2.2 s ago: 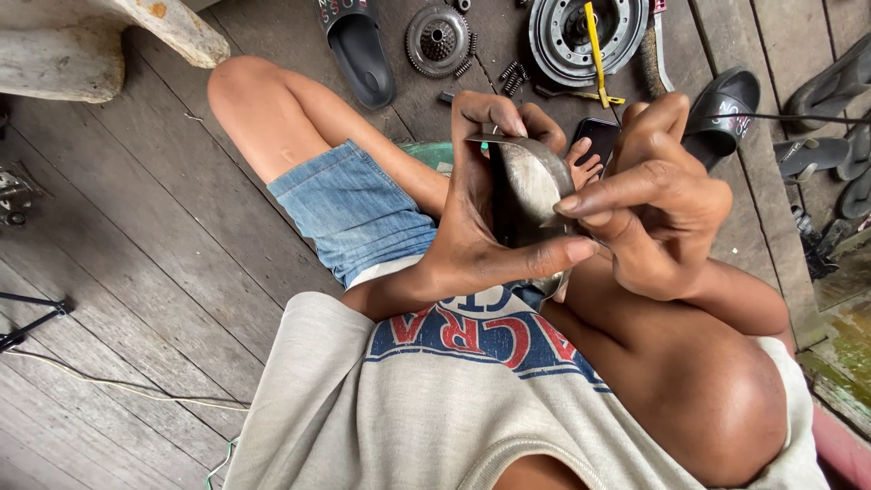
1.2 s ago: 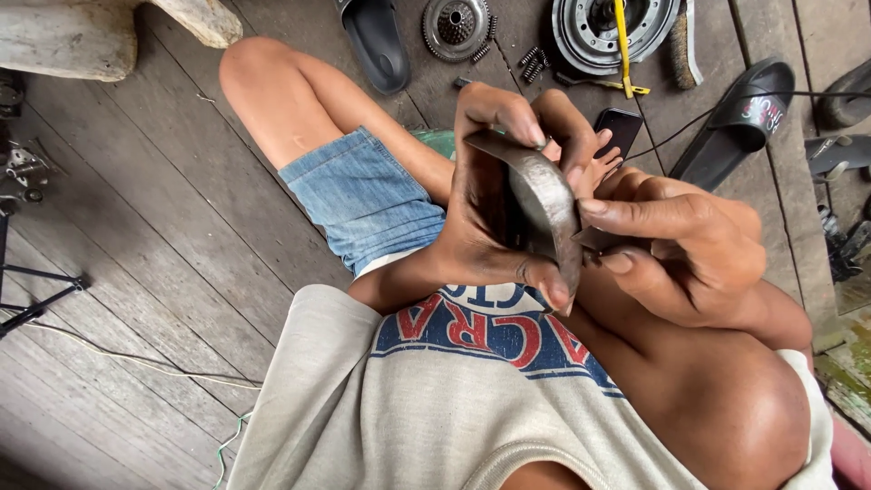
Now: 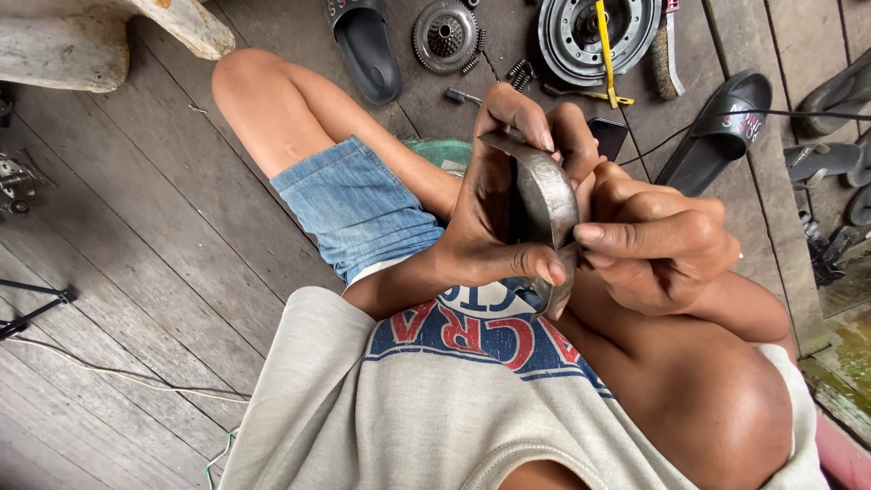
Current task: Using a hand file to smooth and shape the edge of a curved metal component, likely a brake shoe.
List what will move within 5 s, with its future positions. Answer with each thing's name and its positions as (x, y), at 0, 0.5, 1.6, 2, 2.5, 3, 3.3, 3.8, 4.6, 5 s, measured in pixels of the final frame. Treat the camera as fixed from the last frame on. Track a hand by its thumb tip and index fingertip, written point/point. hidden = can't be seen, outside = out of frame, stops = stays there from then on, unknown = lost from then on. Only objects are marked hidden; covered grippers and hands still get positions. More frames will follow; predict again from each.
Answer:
small dark file: (577, 245) (572, 235) (564, 242) (569, 234) (564, 234) (563, 250) (563, 239) (562, 241) (569, 218) (574, 223)
left hand: (565, 279)/(537, 141) (565, 267)/(537, 143) (557, 261)/(539, 145) (562, 256)/(541, 144) (559, 253)/(541, 141) (555, 261)/(537, 147) (558, 262)/(537, 147) (557, 257)/(541, 144) (543, 307)/(547, 120) (567, 273)/(553, 135)
right hand: (595, 250)/(588, 238) (588, 236)/(581, 224) (576, 241)/(583, 229) (586, 232)/(583, 222) (575, 231)/(578, 221) (578, 245)/(583, 239) (573, 237)/(576, 227) (574, 236)/(579, 230) (576, 216)/(588, 205) (590, 222)/(591, 213)

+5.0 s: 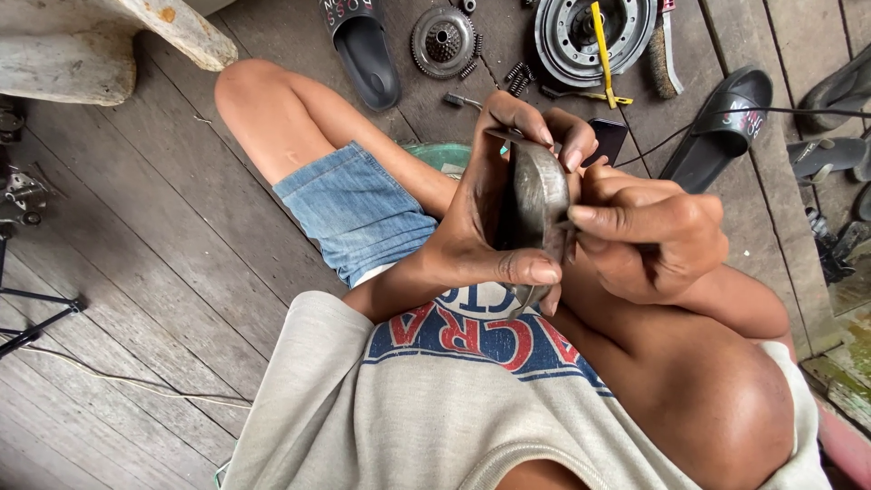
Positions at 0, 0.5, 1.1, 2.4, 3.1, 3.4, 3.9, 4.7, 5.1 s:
small dark file: (568, 226) (559, 251) (561, 247) (565, 251) (569, 238) (569, 244) (572, 228) (563, 226) (558, 228)
left hand: (558, 275)/(541, 141) (558, 269)/(535, 147) (558, 278)/(533, 152) (559, 287)/(533, 151) (562, 273)/(537, 146) (563, 278)/(535, 155) (569, 278)/(534, 155) (559, 259)/(533, 146) (555, 258)/(528, 144)
right hand: (584, 225)/(584, 216) (574, 246)/(568, 233) (576, 246)/(574, 235) (576, 252)/(578, 236) (584, 238)/(580, 229) (587, 244)/(588, 235) (597, 226)/(581, 218) (580, 224)/(586, 217) (570, 232)/(570, 216)

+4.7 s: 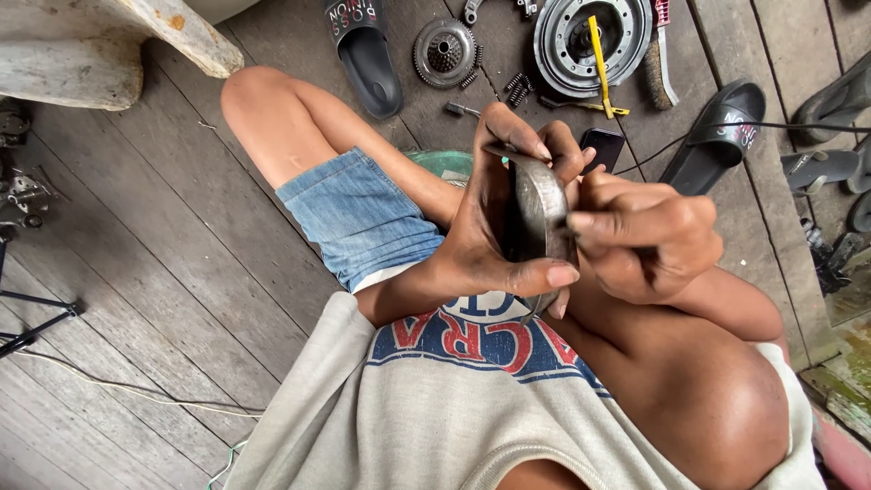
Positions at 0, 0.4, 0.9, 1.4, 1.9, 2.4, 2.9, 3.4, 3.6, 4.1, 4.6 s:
small dark file: (566, 231) (561, 233) (567, 233) (564, 240) (560, 241) (556, 246) (565, 239) (559, 235) (564, 225) (565, 220) (569, 231)
right hand: (582, 230)/(589, 222) (572, 237)/(573, 222) (581, 227)/(584, 221) (576, 234)/(580, 232) (576, 237)/(578, 232) (571, 242)/(573, 237) (580, 239)/(580, 227) (571, 230)/(579, 223) (583, 222)/(581, 216) (584, 213)/(589, 211) (590, 227)/(587, 221)

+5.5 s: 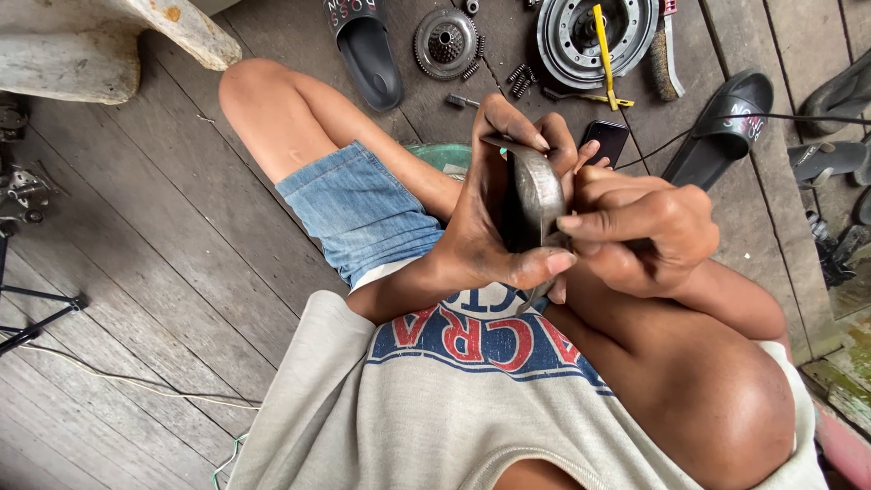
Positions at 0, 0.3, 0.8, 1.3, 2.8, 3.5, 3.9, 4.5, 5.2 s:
small dark file: (559, 237) (567, 213) (568, 211) (574, 201) (571, 218) (567, 239) (570, 226) (572, 232) (569, 239)
right hand: (572, 231)/(580, 223) (589, 211)/(586, 205) (584, 206)/(590, 205) (598, 202)/(598, 197) (588, 211)/(595, 209) (575, 238)/(574, 229) (583, 220)/(592, 215) (585, 228)/(596, 223) (576, 242)/(575, 231)

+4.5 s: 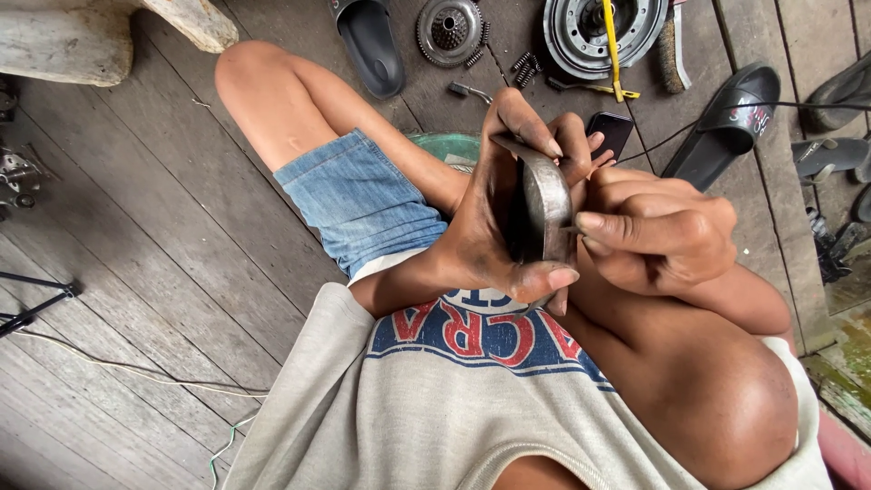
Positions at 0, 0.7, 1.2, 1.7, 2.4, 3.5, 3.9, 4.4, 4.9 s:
small dark file: (573, 230) (570, 237) (570, 228) (573, 222) (572, 228) (572, 217) (562, 244) (562, 233) (562, 225)
left hand: (565, 269)/(546, 149) (567, 263)/(549, 143) (566, 258)/(545, 143) (564, 260)/(550, 144) (566, 263)/(551, 144) (560, 257)/(551, 141) (560, 260)/(552, 146) (563, 246)/(556, 137) (559, 243)/(553, 135)
right hand: (587, 226)/(598, 221) (577, 240)/(577, 229) (581, 232)/(585, 225) (585, 226)/(588, 214) (581, 225)/(582, 223) (580, 217)/(581, 210) (577, 252)/(575, 243) (573, 236)/(577, 229) (566, 238)/(568, 219)

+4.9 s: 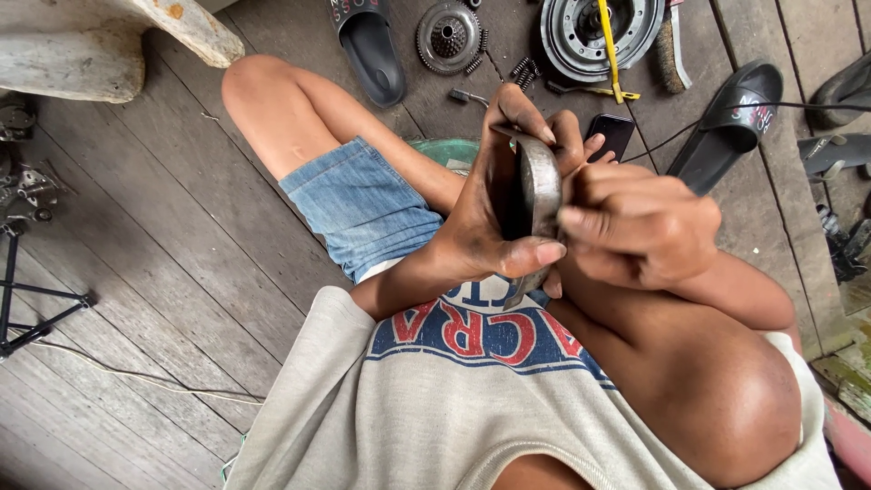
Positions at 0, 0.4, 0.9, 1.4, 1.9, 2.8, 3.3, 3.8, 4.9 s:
small dark file: (558, 226) (561, 208) (561, 228) (562, 228) (566, 207) (554, 244) (567, 229) (568, 214) (575, 215)
left hand: (553, 243)/(544, 137) (553, 236)/(545, 130) (558, 255)/(550, 144) (560, 251)/(554, 148) (563, 249)/(559, 142) (556, 252)/(553, 144) (562, 262)/(558, 150) (557, 260)/(556, 147) (534, 217)/(574, 127)
right hand: (563, 239)/(563, 220) (568, 212)/(566, 195) (566, 244)/(582, 229) (566, 240)/(572, 238) (579, 207)/(583, 203) (564, 245)/(572, 244) (573, 238)/(575, 229) (574, 230)/(590, 218) (591, 223)/(575, 199)

